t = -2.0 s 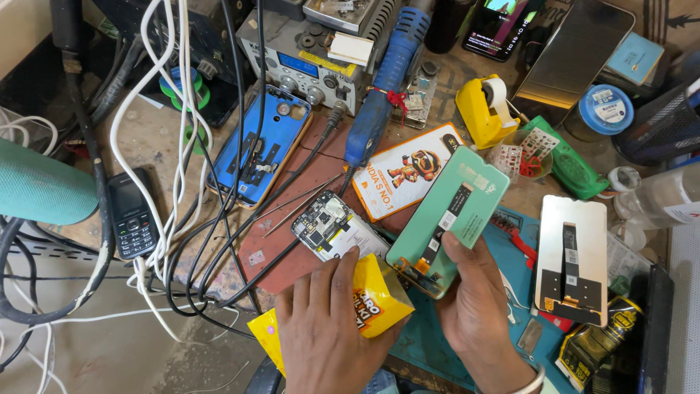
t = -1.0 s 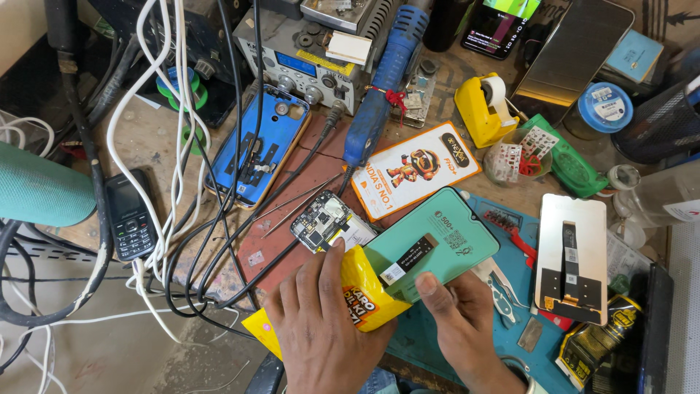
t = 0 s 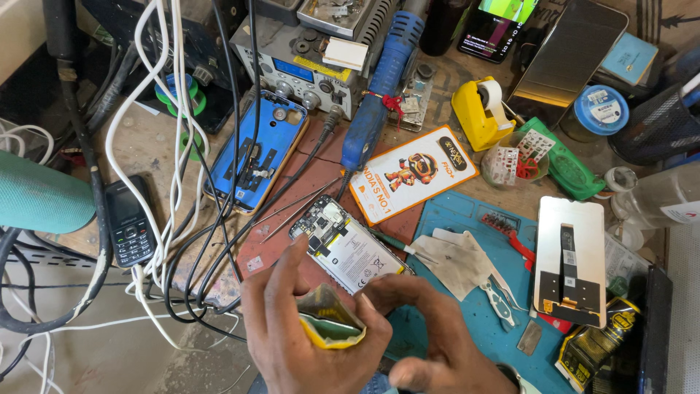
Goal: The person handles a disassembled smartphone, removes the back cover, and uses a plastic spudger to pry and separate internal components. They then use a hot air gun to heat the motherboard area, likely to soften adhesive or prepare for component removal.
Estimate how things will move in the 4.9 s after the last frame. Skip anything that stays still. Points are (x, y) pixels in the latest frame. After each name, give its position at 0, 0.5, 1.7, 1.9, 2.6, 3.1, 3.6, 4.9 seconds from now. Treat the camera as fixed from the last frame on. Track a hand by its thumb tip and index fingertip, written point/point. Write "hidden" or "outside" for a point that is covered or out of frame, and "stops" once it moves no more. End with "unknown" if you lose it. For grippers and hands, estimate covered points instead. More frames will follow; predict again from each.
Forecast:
yellow padded pouch: (330, 322) (385, 297) hidden hidden hidden hidden hidden hidden
opened smartphone with exposed battery and motherboard: (350, 251) (350, 251) (350, 251) (350, 251) (340, 258) (344, 305) (352, 283) (346, 277)
white and blue toothbrush: (494, 295) (494, 295) (494, 295) (494, 295) (494, 295) (494, 295) (494, 295) (552, 215)
off-white cleaning cloth: (454, 260) (454, 260) (454, 260) (454, 260) (454, 260) (454, 260) (454, 260) (516, 254)
left hand: (360, 296)/(298, 239) (419, 342)/(288, 244) unknown
right hand: (402, 387)/(376, 292) (382, 340)/(383, 282) (388, 284)/(401, 257) (358, 300)/(380, 252) (345, 302)/(373, 241) (367, 344)/(384, 256) (380, 321)/(380, 249) (535, 275)/(538, 251)

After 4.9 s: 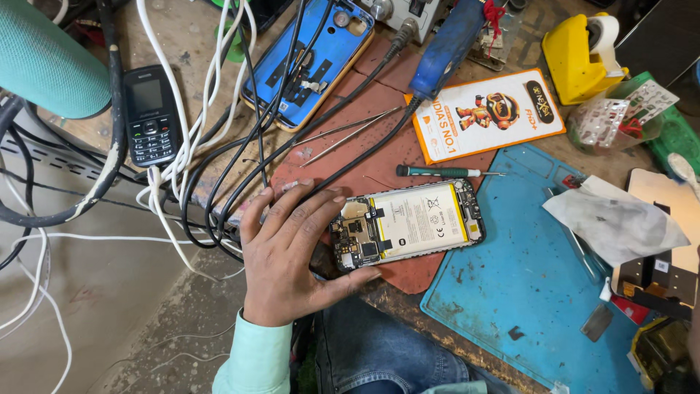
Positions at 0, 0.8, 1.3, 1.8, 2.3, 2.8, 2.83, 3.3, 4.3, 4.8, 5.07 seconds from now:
white and blue toothbrush: (685, 175) (418, 208) (409, 240) (412, 224) (415, 236) (419, 232) (421, 223) (424, 216) (417, 222) (420, 227) (415, 239)
left hand: (378, 266)/(338, 198) (362, 274)/(303, 184) (359, 261)/(291, 171) (367, 260)/(301, 168) (379, 257)/(321, 169) (381, 257)/(322, 169) (381, 258)/(321, 169) (381, 260)/(331, 173) (381, 262)/(329, 174) (380, 262)/(333, 175) (379, 263)/(336, 179)
right hand: (654, 243)/(655, 217) (435, 237)/(425, 217) (413, 245)/(413, 224) (417, 238)/(418, 222) (435, 238)/(438, 222) (439, 236)/(443, 218) (440, 231)/(445, 214) (441, 227)/(448, 216) (428, 232)/(432, 217) (427, 236)/(434, 221) (423, 239)/(429, 224)

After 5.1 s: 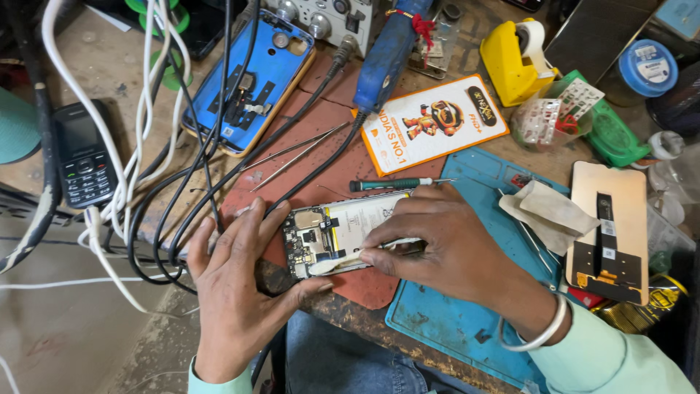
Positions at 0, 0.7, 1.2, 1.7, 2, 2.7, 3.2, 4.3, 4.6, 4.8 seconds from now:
white and blue toothbrush: (366, 256) (368, 231) (367, 258) (370, 237) (367, 247) (370, 235) (369, 241) (370, 256) (372, 226) (369, 230)
left hand: (328, 286)/(272, 207) (327, 289)/(271, 209) (327, 290)/(272, 209) (326, 290)/(274, 209) (326, 291)/(274, 210) (326, 290)/(274, 209) (326, 290)/(273, 210) (322, 287)/(290, 234) stops

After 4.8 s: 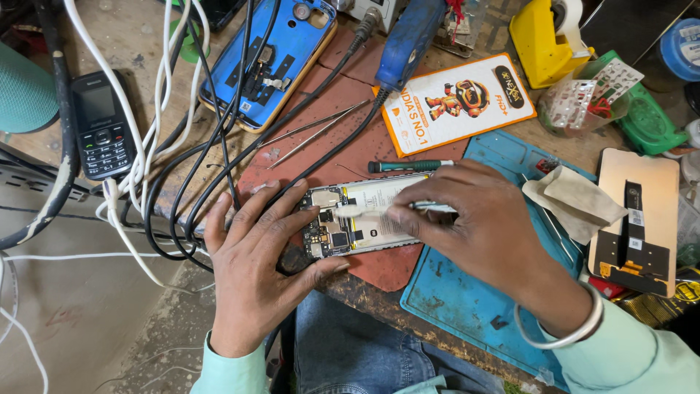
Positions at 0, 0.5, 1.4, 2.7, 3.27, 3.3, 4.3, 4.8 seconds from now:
white and blue toothbrush: (394, 208) (398, 230) (377, 240) (386, 232) (388, 213) (385, 223) (418, 174) (404, 204)
right hand: (401, 229)/(405, 211) (397, 238)/(400, 220) (385, 241)/(392, 225) (392, 241)/(396, 224) (390, 235)/(395, 218) (390, 236)/(394, 219) (416, 188)/(421, 170) (406, 211)/(407, 192)

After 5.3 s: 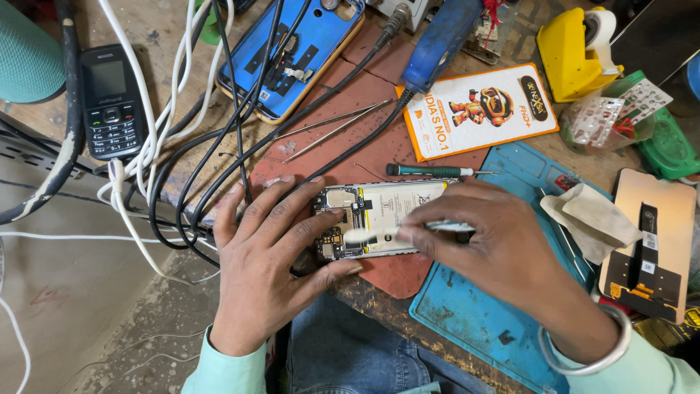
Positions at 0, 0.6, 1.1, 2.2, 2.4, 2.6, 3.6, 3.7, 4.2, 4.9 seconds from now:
white and blue toothbrush: (407, 230) (400, 226) (377, 227) (388, 232) (400, 236) (404, 240) (395, 235) (391, 238) (392, 240) (386, 244)
left hand: (356, 267)/(335, 212) (354, 269)/(316, 214) (351, 269)/(300, 199) (350, 270)/(300, 202) (351, 272)/(301, 204) stops
right hand: (415, 244)/(416, 226) (406, 236)/(409, 217) (404, 246)/(396, 225) (407, 250)/(400, 228) (410, 254)/(401, 232) (410, 256)/(402, 236) (411, 255)/(403, 232) (414, 254)/(405, 233) (412, 258)/(404, 237) (404, 258)/(394, 236)

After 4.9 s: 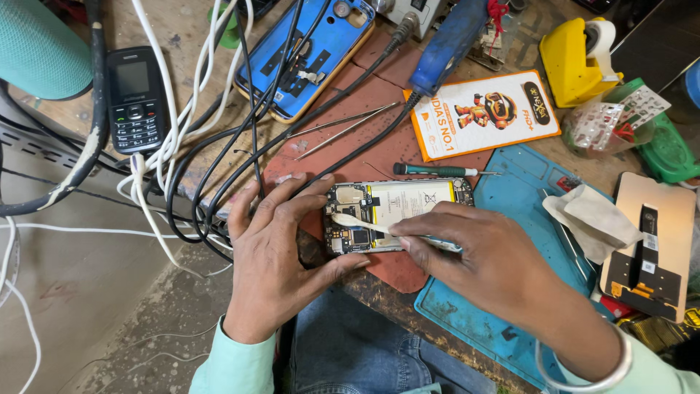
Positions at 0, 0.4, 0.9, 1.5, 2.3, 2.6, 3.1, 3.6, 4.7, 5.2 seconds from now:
white and blue toothbrush: (396, 232) (422, 252) (469, 280) (469, 280) (469, 280) (511, 256) (561, 264) (561, 264) hidden hidden
blue hot air gun: (452, 41) (452, 41) (452, 41) (452, 41) (452, 41) (452, 41) (465, 21) outside (459, 186) (433, 197)
left hand: (363, 262)/(318, 199) (361, 261)/(318, 197) (360, 263)/(326, 206) (357, 267)/(330, 213) (357, 268)/(328, 214) (359, 267)/(330, 213) (361, 278)/(335, 218) (266, 243)/(261, 213) (312, 282)/(269, 261) (314, 282)/(270, 261)
right hand: (413, 246)/(403, 226) (435, 265)/(425, 244) (477, 252)/(455, 235) (394, 246)/(359, 214) (475, 264)/(501, 216) (505, 264)/(534, 205) (484, 71)/(457, 25) outside (446, 163)/(434, 177) (409, 200)/(404, 197)

